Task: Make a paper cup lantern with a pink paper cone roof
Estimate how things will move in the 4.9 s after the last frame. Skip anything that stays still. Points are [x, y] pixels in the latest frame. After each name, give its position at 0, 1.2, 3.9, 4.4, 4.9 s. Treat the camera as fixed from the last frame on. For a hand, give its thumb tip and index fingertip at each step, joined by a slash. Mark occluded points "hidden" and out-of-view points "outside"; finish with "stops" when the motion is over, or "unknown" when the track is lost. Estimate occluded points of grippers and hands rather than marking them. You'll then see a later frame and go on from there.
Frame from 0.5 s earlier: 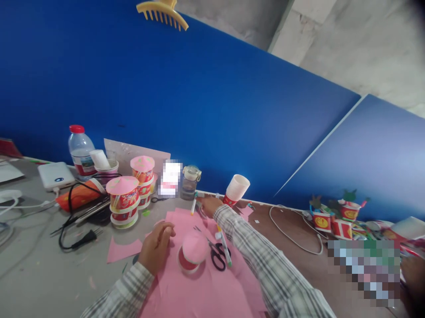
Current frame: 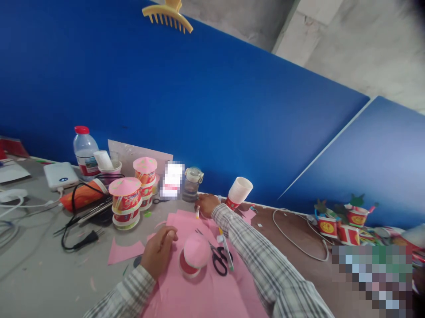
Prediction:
red paper cup lantern with pink cone roof: [195, 254] [195, 254] [190, 245] [194, 247] [194, 247]
white marker with yellow end: [198, 211] [212, 254] [215, 288] [220, 284] [223, 278]
left hand: [172, 232]/[177, 232] [201, 279]/[198, 252] [198, 259]/[195, 255] [198, 259]/[198, 245] [196, 258]/[194, 242]
right hand: [195, 199]/[194, 197] [221, 253]/[220, 252] [205, 290]/[205, 268] [209, 283]/[210, 263] [213, 275]/[211, 260]

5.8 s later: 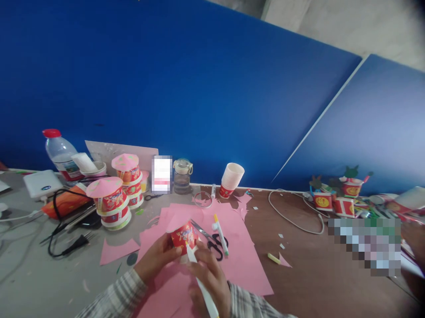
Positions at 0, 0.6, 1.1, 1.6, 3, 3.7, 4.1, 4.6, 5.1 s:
red paper cup lantern with pink cone roof: [184, 238] [184, 240] [191, 243] [187, 241] stops
white marker with yellow end: [203, 286] [192, 289] [179, 290] [206, 287] hidden [207, 278] [211, 272] [208, 278] [213, 267]
right hand: [192, 289]/[186, 268] [191, 308]/[182, 284] [172, 302]/[166, 300] [203, 309]/[189, 279] unknown

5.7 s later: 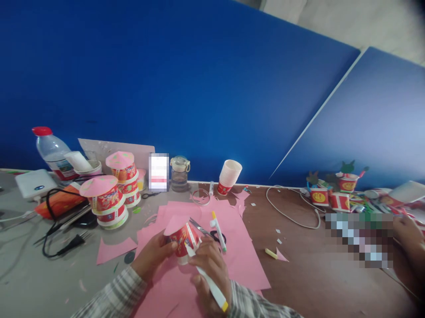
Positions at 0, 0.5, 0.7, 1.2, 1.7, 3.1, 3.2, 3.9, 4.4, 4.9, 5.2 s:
white marker with yellow end: [207, 276] [211, 261] [211, 261] [204, 278] [211, 263] [213, 265] [212, 266] [213, 262] [213, 266] [208, 274] [205, 283]
right hand: [195, 274]/[189, 263] [202, 257]/[194, 248] [201, 257]/[194, 249] [193, 277]/[187, 266] [201, 258]/[194, 249] [202, 258]/[195, 252] [202, 260]/[194, 254] [203, 256]/[195, 249] [202, 260]/[195, 254] [196, 269]/[190, 262] [193, 280]/[185, 268]

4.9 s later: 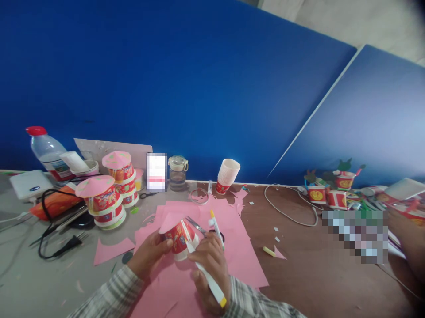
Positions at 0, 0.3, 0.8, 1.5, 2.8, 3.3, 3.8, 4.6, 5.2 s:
white marker with yellow end: [206, 273] [202, 282] [202, 280] [200, 281] [199, 275] [206, 266] [206, 265] [209, 269] [209, 264]
right hand: [194, 269]/[188, 261] [191, 279]/[183, 267] [189, 276]/[184, 265] [189, 279]/[182, 266] [187, 274]/[182, 263] [195, 262]/[189, 254] [196, 259]/[189, 254] [199, 264]/[191, 255] [199, 258]/[192, 251]

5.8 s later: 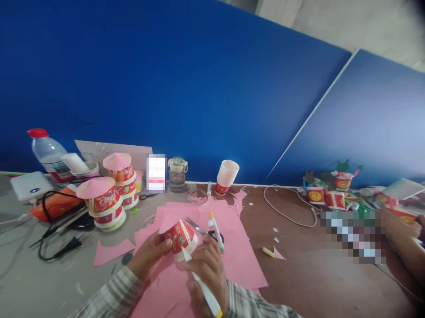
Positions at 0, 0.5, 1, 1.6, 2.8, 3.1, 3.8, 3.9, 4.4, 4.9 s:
white marker with yellow end: [201, 283] [210, 266] [205, 279] [206, 267] [204, 276] [197, 284] [199, 282] [197, 284] [207, 269] [206, 272]
left hand: [174, 242]/[180, 230] [174, 241]/[180, 228] [172, 241]/[176, 229] [170, 240]/[173, 227] stops
right hand: [191, 279]/[184, 268] [198, 259]/[192, 253] [191, 274]/[185, 262] [195, 262]/[191, 253] [192, 269]/[187, 259] [189, 283]/[183, 269] [187, 278]/[182, 268] [186, 284]/[180, 272] [195, 263]/[190, 252] [194, 266]/[189, 256]

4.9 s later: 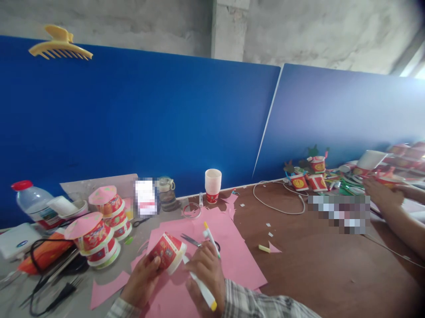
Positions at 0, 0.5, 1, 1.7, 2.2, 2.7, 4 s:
red paper cup lantern with pink cone roof: [167, 253] [167, 253] [167, 253] [168, 253] [169, 259] [171, 264] [172, 267]
white marker with yellow end: [199, 283] [196, 293] [200, 280] [201, 283] [201, 267] [202, 261] [204, 263]
left hand: [162, 258]/[164, 246] [161, 258]/[164, 247] [161, 258]/[163, 246] [161, 258]/[165, 246] [161, 261]/[165, 248] [163, 263]/[170, 249] [165, 267]/[172, 251]
right hand: [186, 280]/[182, 271] [182, 289]/[177, 281] [189, 273]/[184, 268] [190, 285]/[182, 272] [194, 268]/[188, 259] [196, 259]/[190, 256] [195, 260]/[190, 257]

